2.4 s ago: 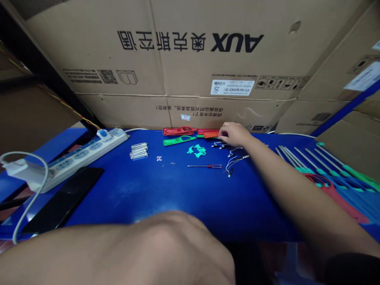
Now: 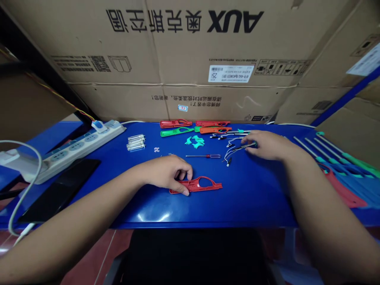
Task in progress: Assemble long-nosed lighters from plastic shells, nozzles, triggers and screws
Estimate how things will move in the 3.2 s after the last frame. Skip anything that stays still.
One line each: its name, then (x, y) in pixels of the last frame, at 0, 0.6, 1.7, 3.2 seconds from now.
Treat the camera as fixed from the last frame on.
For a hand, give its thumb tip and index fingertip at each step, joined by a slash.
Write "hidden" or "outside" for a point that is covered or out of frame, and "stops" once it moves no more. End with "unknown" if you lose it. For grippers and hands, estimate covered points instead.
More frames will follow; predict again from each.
black nozzle with white wires: (237, 150) (228, 163) (207, 154) (200, 170)
left hand: (189, 196)/(189, 183) (197, 171)/(197, 165) (204, 168)/(196, 164) (206, 168)/(202, 162)
right hand: (245, 149)/(241, 146) (242, 158)/(241, 158) (220, 154)/(215, 152) (213, 170)/(201, 168)

